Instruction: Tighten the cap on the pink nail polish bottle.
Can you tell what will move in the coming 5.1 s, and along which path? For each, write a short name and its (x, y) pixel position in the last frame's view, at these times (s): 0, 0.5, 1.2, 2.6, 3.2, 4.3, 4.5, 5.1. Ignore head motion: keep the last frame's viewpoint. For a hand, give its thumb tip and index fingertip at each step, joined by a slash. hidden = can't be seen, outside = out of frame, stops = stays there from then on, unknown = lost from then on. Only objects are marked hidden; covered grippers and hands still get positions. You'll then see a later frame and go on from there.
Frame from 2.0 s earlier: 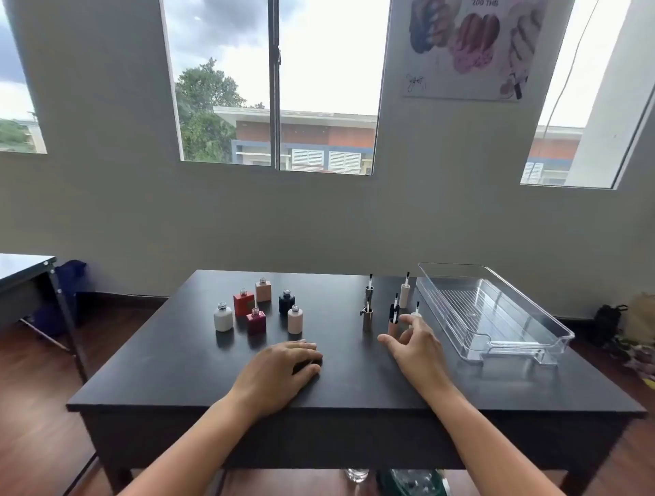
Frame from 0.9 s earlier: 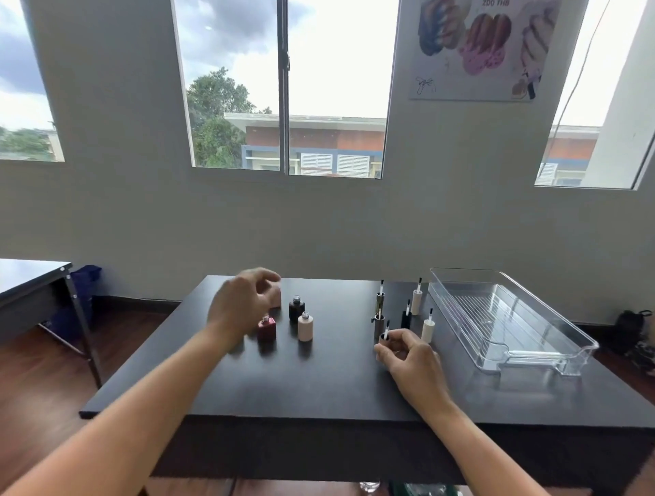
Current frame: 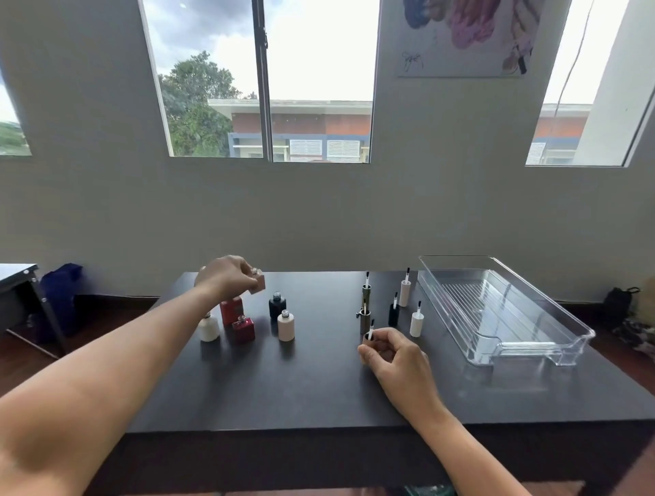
pink square nail polish bottle: (257, 282) (294, 319) (304, 356) (317, 356) (312, 356) (314, 364) (318, 366) (323, 364)
pink brush cap: (368, 341) (376, 330) (358, 342) (347, 346) (339, 349) (337, 361) (338, 364) (328, 340)
left hand: (255, 283)/(252, 276) (296, 320)/(295, 306) (317, 357)/(312, 344) (330, 360)/(330, 350) (322, 359)/(323, 349) (322, 363)/(326, 350) (325, 364)/(324, 347) (328, 360)/(318, 349)
right hand: (357, 349)/(364, 341) (369, 339)/(365, 325) (360, 340)/(353, 333) (349, 349)/(355, 331) (344, 344)/(351, 342) (337, 359)/(342, 359) (341, 358)/(344, 367) (389, 320)/(399, 327)

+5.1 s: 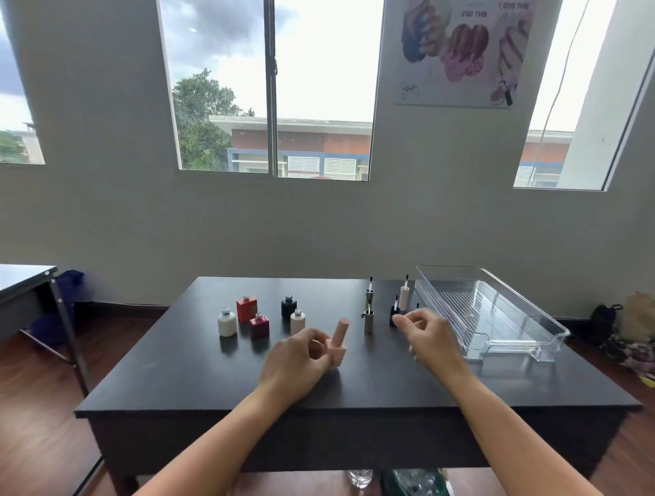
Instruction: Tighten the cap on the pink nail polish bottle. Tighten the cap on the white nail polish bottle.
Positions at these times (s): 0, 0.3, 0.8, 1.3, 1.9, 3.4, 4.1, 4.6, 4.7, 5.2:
white nail polish bottle: (226, 325) (226, 325) (226, 325) (226, 325) (228, 324) (306, 334) (319, 340) (318, 343) (319, 345) (319, 350)
white brush cap: (416, 322) (416, 322) (416, 322) (394, 330) (379, 328) (341, 335) (345, 341) (342, 342) (338, 346) (338, 350)
left hand: (339, 350)/(330, 342) (332, 354)/(330, 344) (328, 358)/(327, 340) (251, 325)/(236, 308) (237, 323)/(220, 314) (320, 348)/(314, 320) (333, 357)/(332, 330) (333, 358)/(328, 330) stops
right hand: (392, 317)/(401, 324) (409, 325)/(429, 312) (410, 324)/(417, 322) (387, 333)/(390, 333) (377, 331)/(383, 316) (343, 326)/(340, 321) (354, 310)/(358, 343) (349, 336)/(352, 333) (348, 325)/(356, 343) (348, 338)/(352, 344)

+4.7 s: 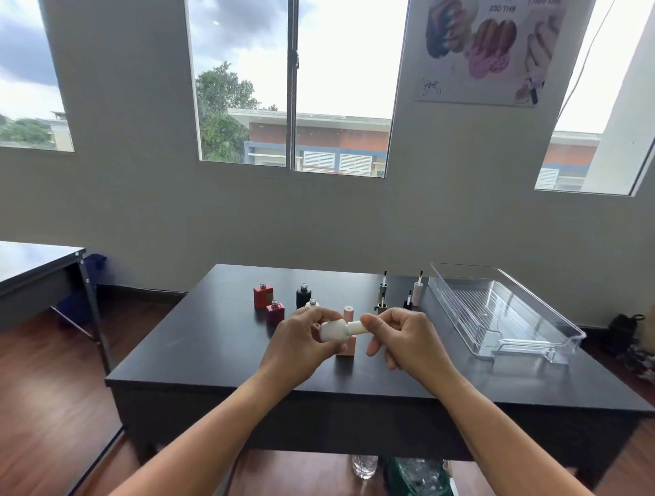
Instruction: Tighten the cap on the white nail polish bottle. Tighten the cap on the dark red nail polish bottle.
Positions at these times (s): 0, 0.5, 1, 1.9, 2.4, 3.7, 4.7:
white nail polish bottle: (334, 331) (333, 337) (333, 337) (335, 339) (335, 343) (312, 342) (311, 346)
white brush cap: (356, 328) (355, 332) (358, 334) (360, 338) (361, 343) (314, 321) (313, 323)
left hand: (347, 347)/(343, 319) (345, 350)/(342, 323) (345, 352)/(341, 323) (347, 353)/(345, 326) (346, 357)/(346, 328) (321, 343)/(310, 326) (281, 321)/(259, 300)
right hand: (363, 314)/(369, 332) (362, 327)/(366, 333) (360, 336)/(366, 335) (357, 336)/(364, 333) (354, 344)/(356, 333) (376, 317)/(386, 310) (379, 306)/(378, 307)

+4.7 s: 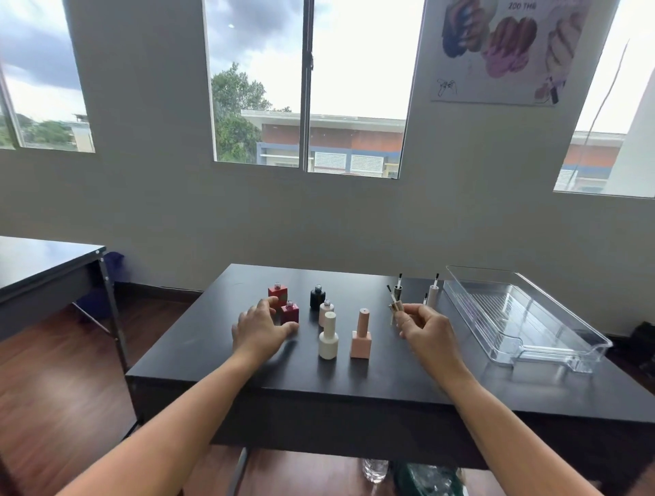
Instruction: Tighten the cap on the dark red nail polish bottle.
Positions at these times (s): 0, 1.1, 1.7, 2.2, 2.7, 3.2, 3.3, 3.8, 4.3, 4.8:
dark red nail polish bottle: (290, 314) (309, 311) (317, 313) (324, 317) (327, 318) (328, 322) (328, 322) (328, 321) (329, 324) (332, 329)
rose gold brush cap: (399, 312) (359, 302) (355, 307) (351, 311) (352, 313) (354, 320) (354, 318) (349, 320) (355, 321) (351, 327)
left hand: (295, 322)/(274, 301) (321, 319)/(314, 304) (328, 323)/(321, 305) (335, 323)/(332, 306) (336, 328)/(336, 308) (338, 334)/(339, 313) (337, 333)/(338, 311) (338, 333)/(339, 311) stops
right hand: (395, 309)/(394, 310) (370, 299)/(365, 291) (362, 303)/(357, 293) (358, 313)/(356, 300) (360, 293)/(360, 319) (359, 297)/(378, 339) (358, 292)/(378, 339) (355, 304)/(371, 332) (357, 320)/(360, 315) (356, 322)/(355, 325)

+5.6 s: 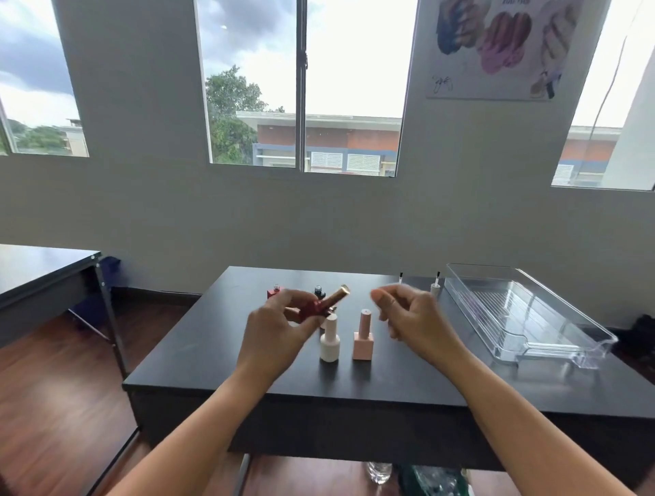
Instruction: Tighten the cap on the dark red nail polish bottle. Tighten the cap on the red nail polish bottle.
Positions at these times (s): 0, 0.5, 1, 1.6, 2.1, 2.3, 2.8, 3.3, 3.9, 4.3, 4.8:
dark red nail polish bottle: (311, 310) (299, 333) (300, 340) stops
rose gold brush cap: (334, 298) (302, 313) stops
red square nail polish bottle: (273, 294) (273, 294) (273, 294) (273, 294) (273, 297) (267, 288) (292, 318) (298, 325) (309, 326) (318, 328) (322, 329)
gold brush cap: (398, 293) (398, 293) (390, 291) (380, 296) (397, 291) (391, 286) (347, 305) (355, 314) (348, 316) (345, 321) (356, 320)
left hand: (324, 320)/(319, 305) (299, 338)/(296, 326) (302, 339)/(294, 327) (281, 306)/(261, 290) (280, 298)/(268, 295) (277, 288)/(263, 285) (304, 328)/(300, 308) (313, 331)/(307, 309) (322, 334)/(321, 313) (333, 338)/(330, 314) (338, 337)/(334, 315)
right hand: (371, 292)/(370, 300) (395, 296)/(398, 303) (397, 293)/(397, 299) (382, 291)/(387, 296) (392, 298)/(395, 287) (390, 297)/(385, 281) (360, 303)/(350, 299) (363, 311)/(355, 306) (362, 313)/(346, 298) (355, 309)/(361, 319) (356, 323)/(363, 302)

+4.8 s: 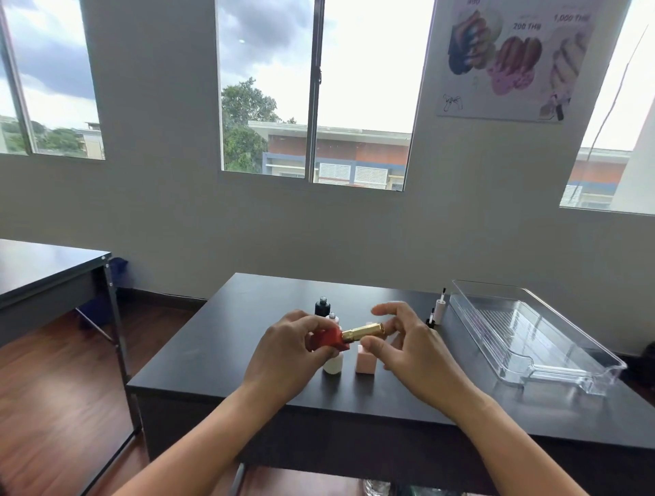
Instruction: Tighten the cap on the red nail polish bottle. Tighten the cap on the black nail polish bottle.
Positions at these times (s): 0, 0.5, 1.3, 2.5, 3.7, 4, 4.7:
red square nail polish bottle: (327, 340) (331, 343) (338, 351) (282, 346) stops
gold brush cap: (362, 332) (356, 342) (360, 351) (284, 319) stops
black nail polish bottle: (322, 309) (322, 309) (322, 309) (322, 309) (322, 309) (323, 306) (314, 250)
black brush cap: (431, 323) (431, 323) (431, 323) (428, 328) (403, 314) (398, 313) (385, 267)
left hand: (343, 349)/(339, 326) (342, 354)/(345, 335) (341, 367)/(340, 345) (280, 355)/(282, 341) (309, 314)/(314, 299) (318, 320)/(323, 306) (318, 266)/(316, 250)
right hand: (361, 335)/(369, 315) (366, 331)/(371, 322) (368, 347)/(365, 354) (423, 331)/(436, 324) (397, 313)/(397, 306) (392, 313)/(393, 307) (384, 271)/(384, 265)

